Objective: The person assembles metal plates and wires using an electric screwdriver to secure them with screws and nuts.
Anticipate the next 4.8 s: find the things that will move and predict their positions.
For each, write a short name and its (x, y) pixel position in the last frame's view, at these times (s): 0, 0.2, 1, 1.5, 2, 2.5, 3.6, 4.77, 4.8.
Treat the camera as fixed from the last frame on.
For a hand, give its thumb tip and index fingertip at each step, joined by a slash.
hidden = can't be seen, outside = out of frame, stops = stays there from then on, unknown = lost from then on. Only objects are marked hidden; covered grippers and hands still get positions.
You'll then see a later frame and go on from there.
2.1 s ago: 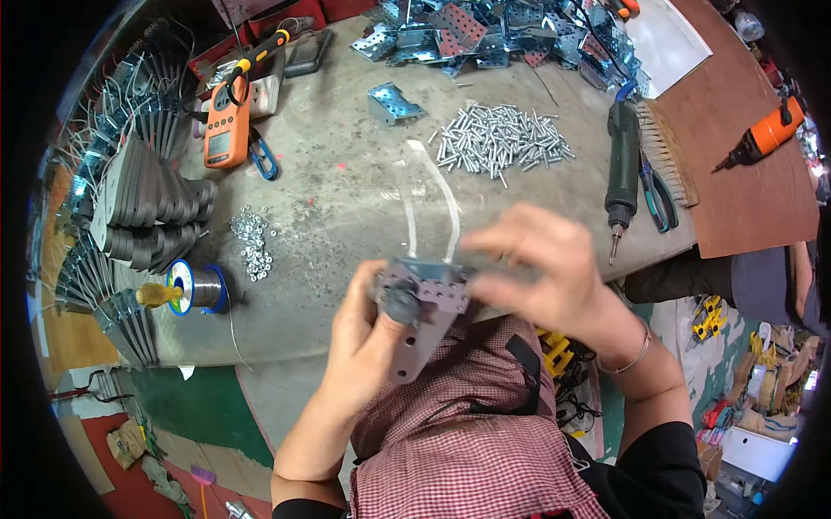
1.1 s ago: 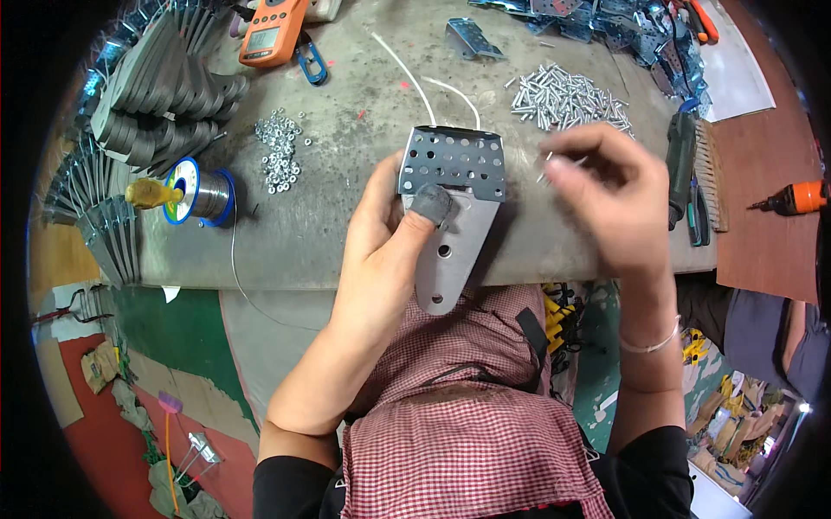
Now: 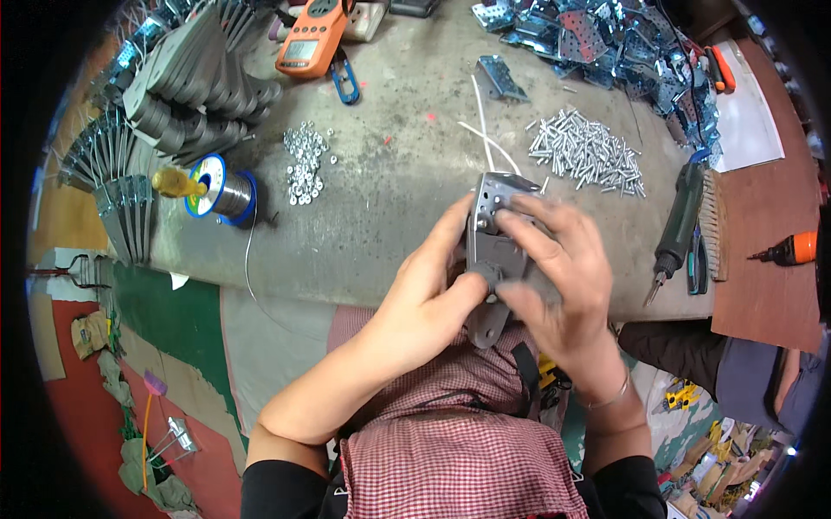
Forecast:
gray tapered metal plate with white wires: (493, 279) (533, 258) (494, 250) (489, 255) (482, 258) (487, 263) stops
dark green electric screwdriver: (680, 218) (680, 218) (680, 218) (680, 218) (680, 218) (707, 228) (620, 233) stops
perforated blue metal bracket: (501, 205) (554, 213) (511, 197) (503, 205) (495, 202) (501, 207) (511, 207) (507, 200) (506, 201)
perforated blue metal bracket: (501, 78) (501, 78) (470, 196) (478, 203) (469, 200) (479, 200) (485, 205) (483, 198) (482, 198)
left hand: (484, 283)/(480, 204) (493, 210)/(514, 163) (434, 186)/(446, 156) (445, 212)/(445, 173) (478, 268)/(463, 216) (484, 269)/(476, 220) (377, 233)/(360, 182) (339, 269)/(348, 244) (349, 268)/(357, 242)
right hand: (491, 287)/(515, 217) (495, 290)/(559, 212) (470, 276)/(525, 203) (464, 285)/(515, 209) (647, 246)/(669, 214) (711, 225)/(703, 207) (673, 219)/(648, 201) (679, 224)/(656, 204) (680, 225)/(657, 204)

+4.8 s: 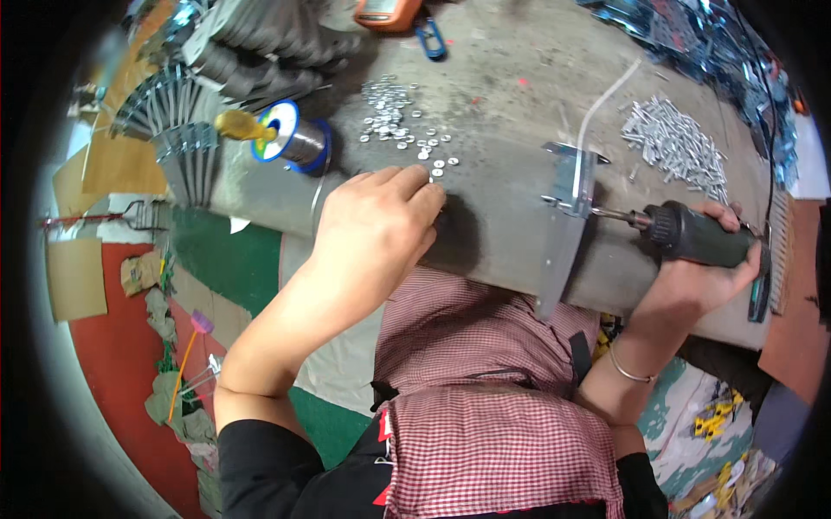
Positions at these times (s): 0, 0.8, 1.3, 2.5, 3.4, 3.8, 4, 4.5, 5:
gray tapered metal plate with white wires: (566, 239) (554, 250) (542, 260) (568, 241) (559, 202) (553, 204) (547, 205) (513, 228) (522, 226)
dark green electric screwdriver: (697, 236) (702, 236) (701, 229) (707, 221) (690, 235) (691, 235) (691, 234) (702, 233) (769, 234)
perforated blue metal bracket: (588, 182) (584, 186) (578, 187) (613, 260) (575, 256) (578, 258) (577, 257) (555, 269) (560, 259)
perforated blue metal bracket: (565, 175) (565, 178) (561, 179) (581, 256) (554, 259) (559, 261) (560, 259) (533, 269) hidden
left hand: (421, 229)/(434, 202) (534, 221)/(541, 196) (523, 227)/(544, 210) (551, 273)/(556, 181) (468, 231)/(477, 199) (524, 237)/(535, 208) (523, 239)/(535, 210) (516, 234)/(508, 232) (496, 227)/(538, 188)
right hand: (754, 242)/(736, 215) (758, 243)/(737, 221) (762, 247)/(741, 220) (765, 235)/(744, 207) (747, 228)/(725, 214) (748, 228)/(729, 213) (746, 228)/(726, 210) (751, 240)/(729, 216) (764, 254)/(771, 234)

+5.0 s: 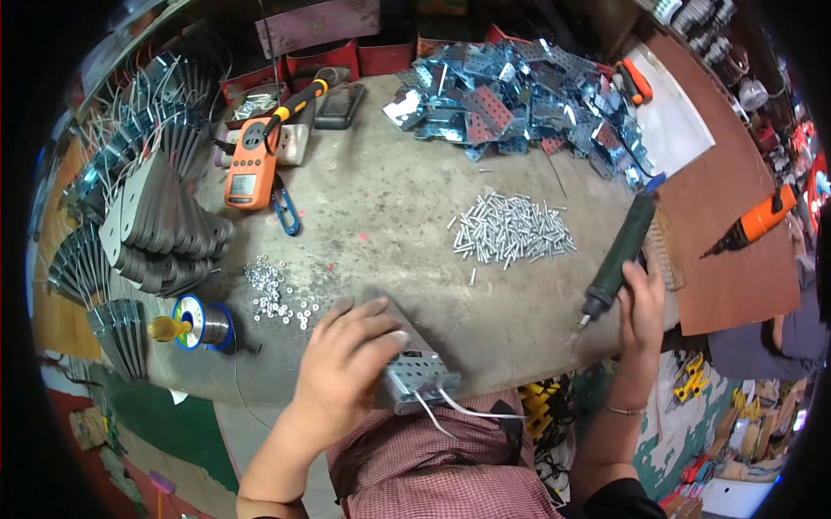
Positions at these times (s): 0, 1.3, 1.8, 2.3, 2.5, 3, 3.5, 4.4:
gray tapered metal plate with white wires: (405, 344) (117, 347) (124, 342) stops
gray tapered metal plate with white wires: hidden (169, 174) (154, 182) (232, 257) (427, 389) (410, 372) (407, 364) (429, 364)
perforated blue metal bracket: (422, 376) (88, 343) hidden hidden hidden hidden hidden hidden
perforated blue metal bracket: hidden (493, 276) (486, 329) (501, 338) (458, 349) (416, 332) (399, 312) (410, 318)
small silver screw: (473, 276) (473, 276) (473, 276) (473, 276) (473, 276) (473, 276) (471, 281) (442, 339)
left hand: (368, 368)/(385, 334) (111, 356)/(73, 338) (160, 181)/(145, 145) (254, 301)/(243, 214) (427, 383)/(419, 330) (388, 349)/(391, 317) (375, 347)/(382, 311) (399, 363)/(397, 318)
right hand: (628, 264)/(633, 239) (504, 275)/(496, 226) (500, 342)/(492, 292) (514, 349)/(503, 307) (485, 366)/(472, 329) (494, 257)/(499, 246) (484, 278)/(481, 269) (452, 338)/(454, 309)

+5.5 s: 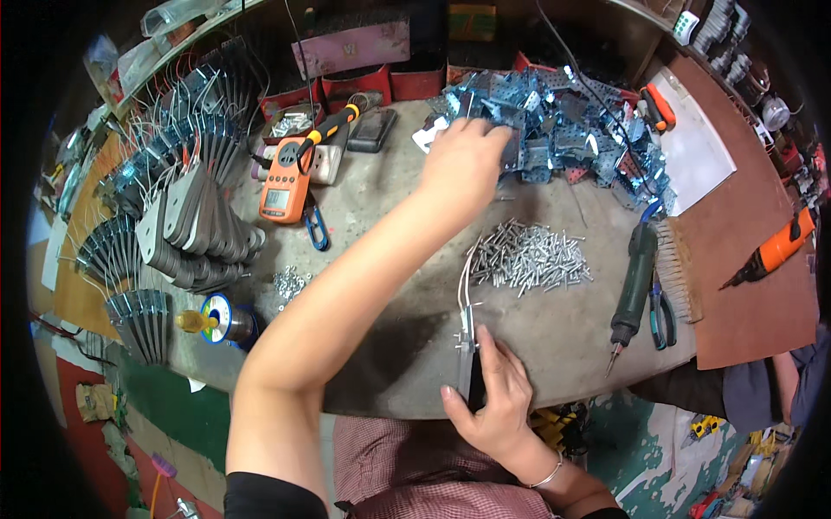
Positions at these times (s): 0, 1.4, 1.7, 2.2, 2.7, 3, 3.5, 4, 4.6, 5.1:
gray tapered metal plate with white wires: (466, 366) (455, 356) (447, 363) (442, 370) (435, 376) (436, 373) (435, 371) (462, 367) stops
dark green electric screwdriver: (636, 282) (636, 282) (636, 282) (636, 282) (647, 274) (627, 319) (569, 319) (576, 316) (573, 312) (569, 312)
perforated blue metal bracket: (473, 327) (462, 314) (456, 320) (444, 327) (436, 333) (437, 329) (435, 330) (466, 321) (471, 315) (462, 313)
perforated blue metal bracket: (504, 145) (430, 320) (434, 319) (422, 327) (419, 331) (420, 327) (420, 327) (443, 323) (449, 318) (438, 316)
left hand: (489, 165)/(503, 138) (399, 318)/(396, 299) (407, 312)/(405, 285) (441, 378)/(422, 342) (440, 381)/(424, 345) (441, 383)/(423, 343) (440, 383)/(419, 342) (374, 357)/(363, 318) (319, 390)/(327, 360) (378, 377)/(376, 352)
right hand: (450, 386)/(491, 326) (439, 378)/(472, 318) (435, 384)/(469, 324) (426, 408)/(452, 334) (643, 272)/(659, 248) (657, 286)/(628, 263) (623, 292)/(598, 288) (614, 289)/(589, 282) stops

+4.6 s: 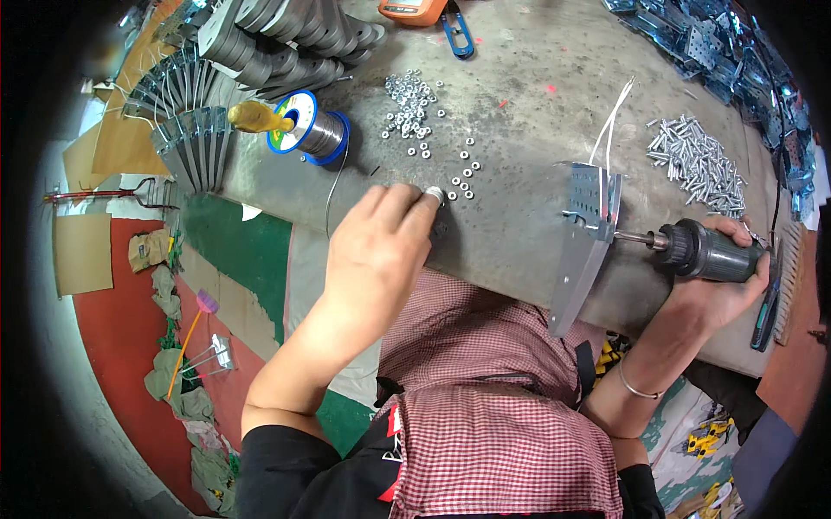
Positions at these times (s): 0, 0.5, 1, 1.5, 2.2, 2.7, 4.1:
gray tapered metal plate with white wires: (584, 254) (583, 254) (584, 258) (574, 261) (554, 258) (559, 259) (581, 216)
perforated blue metal bracket: (613, 200) (605, 194) (607, 200) (598, 201) (574, 196) (577, 199) (594, 273)
perforated blue metal bracket: (586, 193) (576, 186) (585, 192) (581, 194) (550, 193) (555, 193) (572, 275)
left hand: (408, 237)/(432, 196) (502, 238)/(513, 201) (557, 242)/(554, 212) (533, 245)/(560, 228) (563, 268)/(540, 200) (561, 267)/(543, 194) (550, 249)/(544, 226)

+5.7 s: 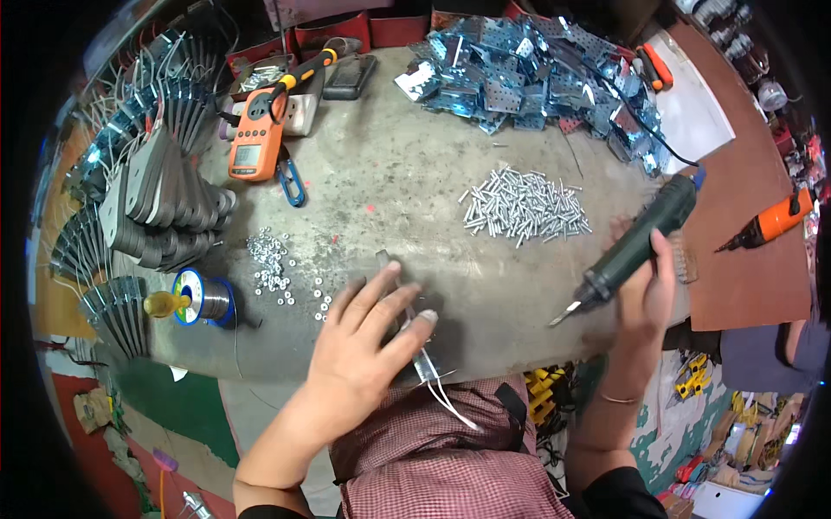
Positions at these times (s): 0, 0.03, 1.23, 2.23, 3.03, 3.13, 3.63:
gray tapered metal plate with white wires: (409, 318) (409, 315) (96, 355) (140, 343) stops
gray tapered metal plate with white wires: hidden hidden (162, 157) (425, 366) (430, 359) (425, 354) (430, 345)
perforated blue metal bracket: (430, 363) (432, 357) (80, 334) hidden hidden hidden hidden
perforated blue metal bracket: (418, 368) (412, 366) (83, 327) hidden hidden hidden hidden
perforated blue metal bracket: hidden hidden (576, 156) (442, 350) (444, 315) (437, 306) (428, 297)
left hand: (377, 347)/(413, 314) (373, 346)/(407, 312) (105, 338)/(68, 338) (421, 396)/(415, 325) (424, 349)/(409, 289) (417, 341)/(404, 285) (401, 334)/(399, 288)
right hand: (655, 234)/(639, 218) (656, 239)/(648, 221) (584, 151)/(582, 140) (471, 353)/(473, 331) (555, 258)/(558, 249) (551, 265)/(554, 255) (524, 239)/(527, 220)

